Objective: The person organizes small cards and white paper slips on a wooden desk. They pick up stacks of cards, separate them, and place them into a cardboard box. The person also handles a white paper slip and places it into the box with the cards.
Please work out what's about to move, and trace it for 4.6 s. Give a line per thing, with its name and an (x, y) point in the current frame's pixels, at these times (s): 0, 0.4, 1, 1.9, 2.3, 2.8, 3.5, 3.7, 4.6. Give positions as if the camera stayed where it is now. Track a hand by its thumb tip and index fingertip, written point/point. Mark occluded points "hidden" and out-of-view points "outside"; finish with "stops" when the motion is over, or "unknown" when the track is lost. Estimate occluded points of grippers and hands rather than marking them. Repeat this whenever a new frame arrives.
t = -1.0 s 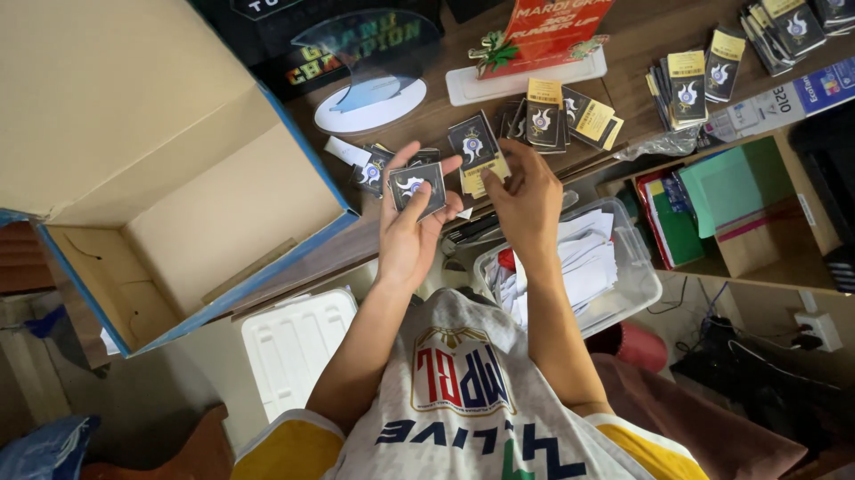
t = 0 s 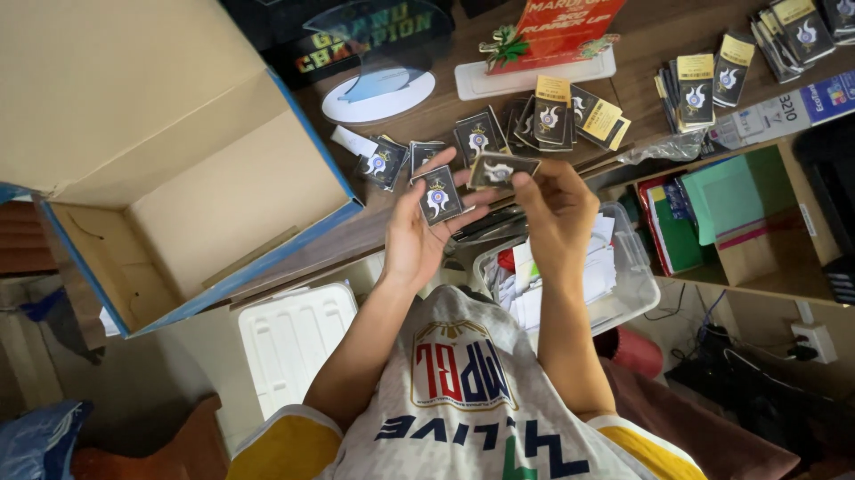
small black card stack with white emblem: (437, 196) (428, 202) (458, 218) (470, 249) (470, 248) (472, 244) (473, 218) (472, 208) (474, 135)
black and gold card: (502, 171) (470, 211) (463, 218) (472, 249) (473, 248) (474, 244) (475, 218) (474, 208) (474, 135)
left hand: (417, 179)/(450, 151) (448, 191)/(454, 167) (440, 193)/(470, 168) (456, 222)/(475, 188) (449, 221)/(485, 194) (474, 244)/(474, 189) (474, 223)/(463, 165) (476, 212)/(464, 155) (484, 185)/(458, 140)
right hand: (520, 176)/(524, 175) (472, 206)/(470, 180) (464, 213)/(466, 184) (459, 280)/(458, 211) (468, 279)/(461, 217) (471, 274)/(463, 215) (471, 247)/(467, 190) (473, 234)/(466, 180) (476, 164)/(479, 105)

